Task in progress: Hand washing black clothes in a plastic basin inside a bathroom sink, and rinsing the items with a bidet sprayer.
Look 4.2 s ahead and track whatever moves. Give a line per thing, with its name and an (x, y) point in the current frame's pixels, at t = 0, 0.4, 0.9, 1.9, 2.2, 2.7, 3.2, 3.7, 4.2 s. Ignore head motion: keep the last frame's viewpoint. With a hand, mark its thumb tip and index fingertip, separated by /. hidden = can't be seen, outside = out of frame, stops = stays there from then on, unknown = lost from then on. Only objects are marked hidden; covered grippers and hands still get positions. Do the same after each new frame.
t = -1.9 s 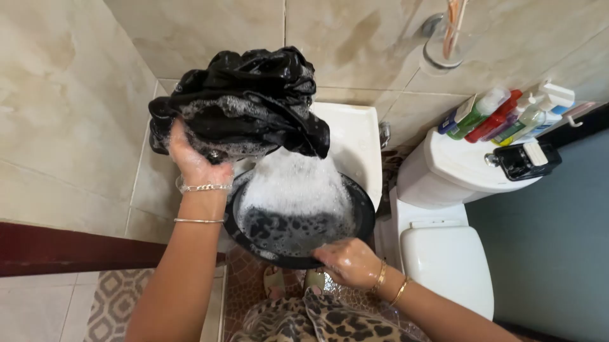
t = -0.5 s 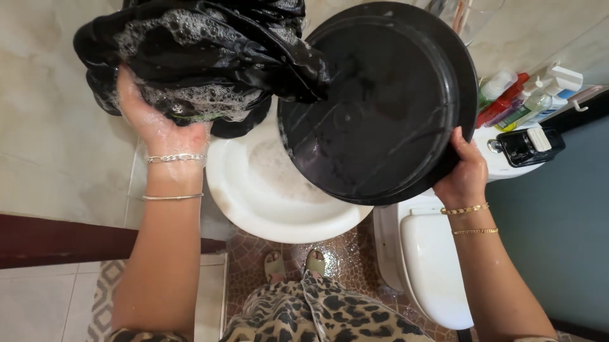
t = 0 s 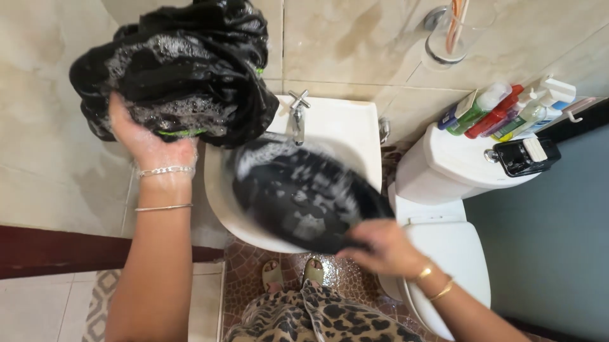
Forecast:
black clothes with green trim: (176, 76) (209, 85) (248, 93) (239, 88) (240, 89) (245, 91) stops
chrome bidet sprayer: (384, 129) (384, 129) (384, 129) (384, 129) (384, 129) (384, 129) (384, 129) (397, 130) (368, 162)
left hand: (114, 84)/(142, 56) (151, 87)/(174, 69) (206, 90)/(189, 111) (277, 114)/(269, 89) (279, 108)/(276, 93) (301, 151)/(301, 150) (323, 148)/(324, 161) (322, 159)/(326, 174) (327, 148)/(322, 152)
right hand: (350, 258)/(352, 244) (337, 263)/(326, 253) (321, 271)/(315, 237) (295, 101)/(311, 103) (305, 107)/(305, 98) (298, 95)/(312, 101) (392, 142)/(406, 136) (386, 131)/(391, 133) (368, 177)/(365, 173)

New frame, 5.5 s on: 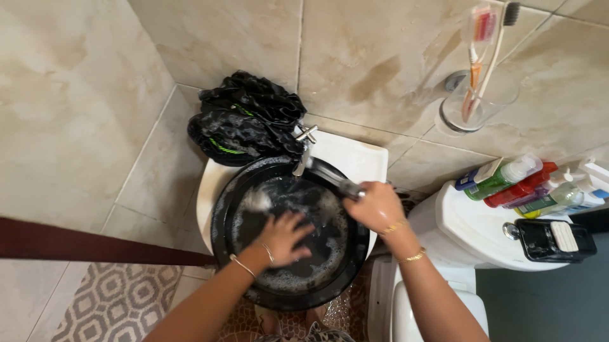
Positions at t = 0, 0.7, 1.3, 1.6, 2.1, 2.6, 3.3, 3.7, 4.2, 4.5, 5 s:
black plastic basin: (290, 233) (290, 233) (285, 234) (275, 231) (256, 222) (257, 221) (254, 222) (254, 224) (238, 227) (206, 223) (192, 203)
chrome bidet sprayer: (353, 191) (277, 221) (274, 232) (321, 212) (293, 270) (299, 289) (266, 254) (273, 257) (337, 229) (320, 253) (343, 227)
left hand: (309, 251)/(311, 225) (266, 271)/(261, 253) (217, 240)/(213, 228) (204, 238)/(205, 223) (187, 245)/(188, 229) (187, 248)/(187, 231) (193, 248)/(187, 232) (195, 250)/(187, 232) (204, 257)/(186, 238) (186, 283)/(169, 260) (174, 308)/(157, 292)
right hand: (347, 199)/(358, 199) (277, 234)/(287, 229) (270, 245)/(280, 241) (316, 222)/(329, 218) (298, 283)/(301, 286) (304, 308)/(313, 303) (268, 266)/(273, 257) (278, 266)/(279, 261) (334, 242)/(340, 238) (317, 266)/(324, 262) (333, 238)/(340, 239)

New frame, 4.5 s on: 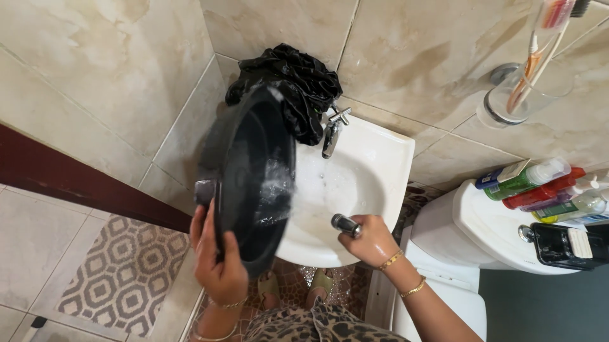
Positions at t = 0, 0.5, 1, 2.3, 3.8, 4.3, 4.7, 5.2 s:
black plastic basin: (247, 181) (235, 162) (326, 168) (301, 225) (231, 211) (300, 216) (311, 198) (312, 200)
chrome bidet sprayer: (346, 226) (373, 202) (354, 241) (386, 204) (388, 207) (411, 199) (414, 217) (349, 211)
left hand: (230, 230)/(216, 207) (218, 251)/(206, 232) (267, 236)/(264, 215) (274, 254)/(295, 248) (172, 267)/(161, 253) (254, 264)/(235, 252) (272, 241)/(240, 229) (349, 230)/(355, 239)
right hand: (342, 238)/(348, 236) (361, 212)/(367, 214) (356, 249)/(355, 250) (378, 215)/(385, 213) (378, 215)/(383, 212) (399, 206)/(403, 214) (398, 222)/(401, 227) (373, 180)/(355, 202)

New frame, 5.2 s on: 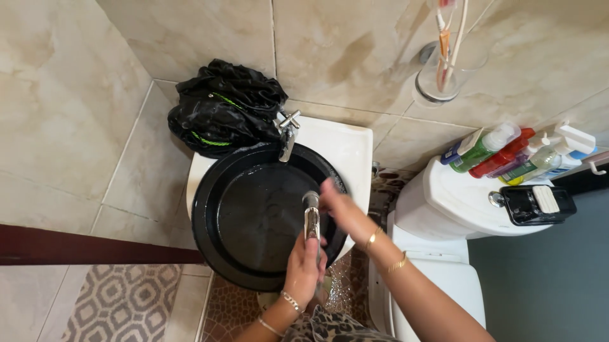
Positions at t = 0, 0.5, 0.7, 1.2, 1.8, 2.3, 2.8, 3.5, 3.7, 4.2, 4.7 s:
black plastic basin: (271, 217) (271, 217) (271, 217) (271, 217) (279, 213) (267, 224) (269, 226) (215, 221) (207, 216) (242, 210) (210, 220)
chrome bidet sprayer: (311, 219) (303, 231) (297, 220) (286, 209) (297, 201) (261, 246) (329, 222) (331, 219) (335, 220) (338, 222) (343, 223)
left hand: (312, 238)/(322, 244) (296, 234)/(310, 265) (290, 227)/(306, 258) (284, 219)/(300, 239) (232, 252)/(218, 246) (217, 258)/(201, 243) (221, 268)/(208, 257) (185, 281)/(157, 255) (194, 289)/(174, 262) (223, 304)/(234, 275) (174, 288)/(147, 273)
right hand: (329, 184)/(316, 208) (270, 170)/(281, 184) (260, 177)/(263, 192) (303, 189)/(276, 217) (299, 215)/(299, 211) (267, 270)/(270, 252) (323, 231)/(330, 226) (327, 231)/(335, 236) (330, 233)/(337, 237) (333, 235)/(338, 237) (339, 235)/(344, 239)

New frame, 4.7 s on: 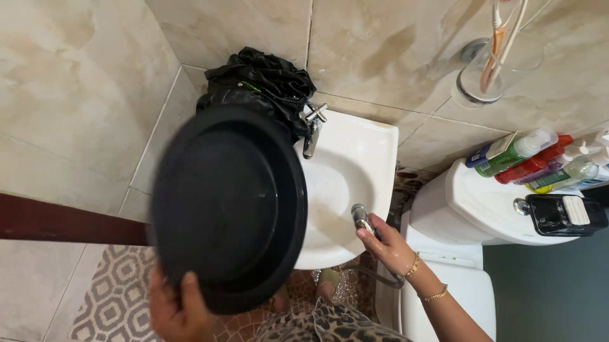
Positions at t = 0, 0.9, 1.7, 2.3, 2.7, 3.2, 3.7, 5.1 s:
black clothes with green trim: (259, 87) (259, 87) (259, 87) (259, 87) (259, 87) (259, 87) (259, 87) (258, 101)
black plastic basin: (229, 209) (296, 211) stops
chrome bidet sprayer: (363, 219) (404, 204) (382, 214) (393, 209) (381, 208) (358, 216) (335, 232) (355, 229)
chrome cross tap handle: (315, 113) (315, 113) (315, 113) (327, 105) (327, 109) (319, 108) stops
left hand: (195, 275)/(168, 258) (268, 255)/(242, 252) (295, 183)/(291, 162) (329, 116)/(319, 113) (333, 106)/(320, 106) (296, 228)/(295, 207) (281, 201)/(284, 185) (257, 111)/(255, 78)
right hand: (358, 232)/(362, 236) (397, 214)/(401, 221) (390, 217)/(383, 231) (401, 215)/(395, 227) (387, 215)/(380, 224) (367, 221)/(355, 235) (340, 237)/(329, 251) (360, 235)/(347, 247)

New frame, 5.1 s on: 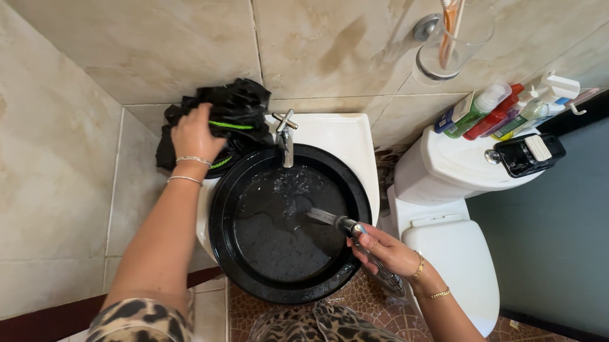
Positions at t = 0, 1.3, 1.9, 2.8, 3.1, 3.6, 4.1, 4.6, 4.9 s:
black clothes with green trim: (219, 126) (227, 131) (211, 113) (216, 118) (211, 124) (211, 128) (193, 133) (167, 139) (191, 143)
chrome bidet sprayer: (352, 229) (352, 226) (356, 226) (352, 225) (355, 223) (342, 221) (342, 219) (357, 216) (369, 210)
left hand: (222, 137)/(209, 105) (176, 177)/(161, 163) (220, 140)/(205, 131) (197, 154)/(192, 161) (174, 151)/(181, 154) (188, 155)/(190, 157) (132, 155)/(152, 149) (102, 141)/(68, 144) (160, 146)/(161, 144)
right hand: (359, 235)/(350, 248) (359, 231)/(350, 244) (361, 233)/(352, 244) (358, 231)/(349, 244) (360, 230)/(352, 241) (348, 226)/(340, 239) (348, 224)/(340, 237) (362, 218)/(353, 231) (376, 213)/(364, 227)

